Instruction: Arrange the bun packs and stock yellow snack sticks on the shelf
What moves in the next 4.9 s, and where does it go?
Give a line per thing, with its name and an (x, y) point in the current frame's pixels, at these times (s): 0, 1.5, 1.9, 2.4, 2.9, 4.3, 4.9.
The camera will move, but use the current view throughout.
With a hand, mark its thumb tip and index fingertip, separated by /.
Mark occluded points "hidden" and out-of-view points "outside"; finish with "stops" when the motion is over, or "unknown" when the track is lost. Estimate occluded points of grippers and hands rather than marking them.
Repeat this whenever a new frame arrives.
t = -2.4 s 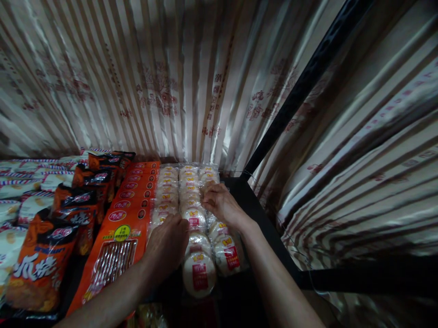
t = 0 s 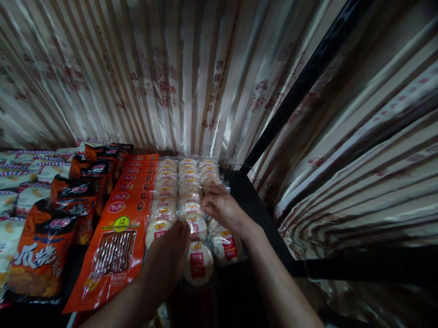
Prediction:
round white rice cake pack with red label: (197, 263) (195, 253) (196, 249) (196, 243) (197, 242) (194, 244) (194, 244)
left hand: (184, 238)/(189, 233) (191, 267)/(193, 246) (188, 263)/(192, 245) (189, 259)/(191, 243) (188, 259)/(195, 242) (202, 161)/(203, 165) (203, 157)/(203, 158)
right hand: (203, 206)/(204, 211) (203, 208)/(203, 210) (200, 221)/(199, 219) (202, 222)/(202, 225) (201, 221)/(201, 223) (223, 160)/(219, 160) (218, 161)/(217, 161)

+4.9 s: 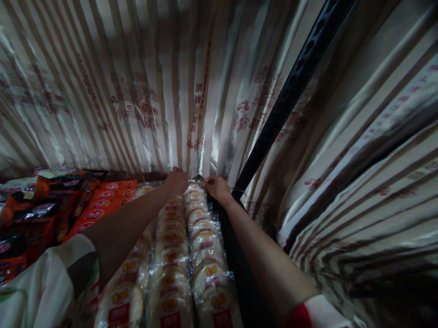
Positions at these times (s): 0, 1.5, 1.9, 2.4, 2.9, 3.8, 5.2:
left hand: (187, 181)/(187, 182) (184, 182)/(187, 182) (185, 184)/(186, 188) (183, 185)/(185, 189) (184, 183)/(183, 186) (186, 196)/(186, 198) (186, 194)/(186, 196)

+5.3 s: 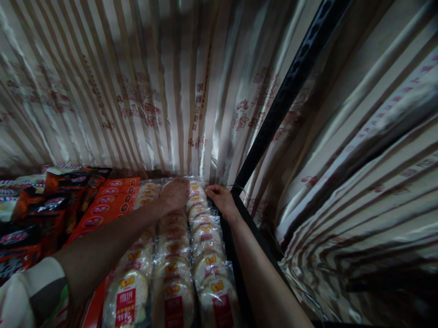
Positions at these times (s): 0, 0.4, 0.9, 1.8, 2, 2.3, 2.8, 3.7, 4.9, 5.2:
left hand: (187, 191)/(187, 192) (187, 190)/(187, 191) (187, 189)/(187, 191) (186, 188)/(188, 191) (186, 188)/(189, 190) (189, 193)/(188, 196) (187, 200)/(188, 202) (189, 199)/(189, 197) (194, 205)/(193, 209) (193, 209)/(192, 210)
right hand: (205, 189)/(205, 191) (204, 192)/(206, 194) (205, 191)/(207, 194) (205, 189)/(206, 193) (205, 190)/(206, 193) (206, 189)/(206, 194) (205, 189)/(207, 194) (208, 198)/(211, 202) (207, 195)/(208, 199) (206, 196)/(207, 199)

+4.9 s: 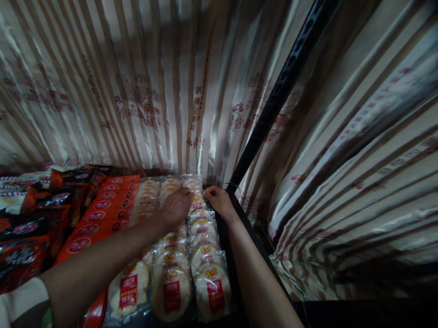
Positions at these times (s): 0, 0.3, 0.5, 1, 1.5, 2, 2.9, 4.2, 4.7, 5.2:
right hand: (203, 192)/(204, 196) (203, 192)/(204, 195) (202, 192)/(203, 195) (207, 198)/(210, 203) (206, 202)/(208, 205) (206, 199)/(207, 204) (208, 214)/(211, 216) (206, 205)/(209, 209) (210, 227)/(213, 227) (208, 219)/(212, 220)

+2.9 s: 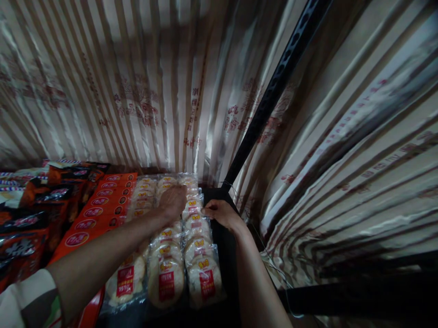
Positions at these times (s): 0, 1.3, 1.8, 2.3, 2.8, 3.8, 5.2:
left hand: (183, 196)/(184, 197) (186, 204)/(186, 206) (186, 204)/(186, 206) (185, 204)/(185, 206) (192, 210)/(191, 213) (191, 217)/(191, 219) (198, 224)/(193, 221)
right hand: (203, 211)/(205, 213) (201, 203)/(204, 207) (204, 223)/(207, 223) (203, 216)/(206, 217) (203, 212)/(205, 214) (205, 225)/(210, 227) (204, 224)/(207, 223)

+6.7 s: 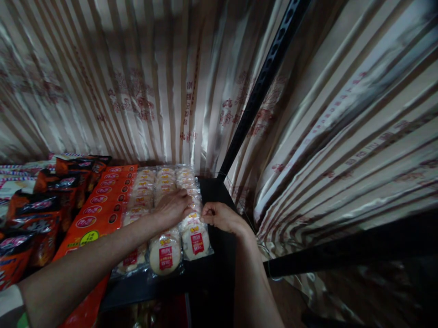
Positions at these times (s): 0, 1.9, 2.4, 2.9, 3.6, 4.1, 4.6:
round white rice cake pack with red label: (165, 256) (165, 256) (165, 256) (165, 256) (165, 246) (165, 246) (164, 253)
left hand: (193, 209)/(189, 209) (147, 236)/(136, 217) (149, 229)/(140, 209) (150, 227)/(141, 208) (170, 262)/(172, 239) (154, 249)/(153, 225) unknown

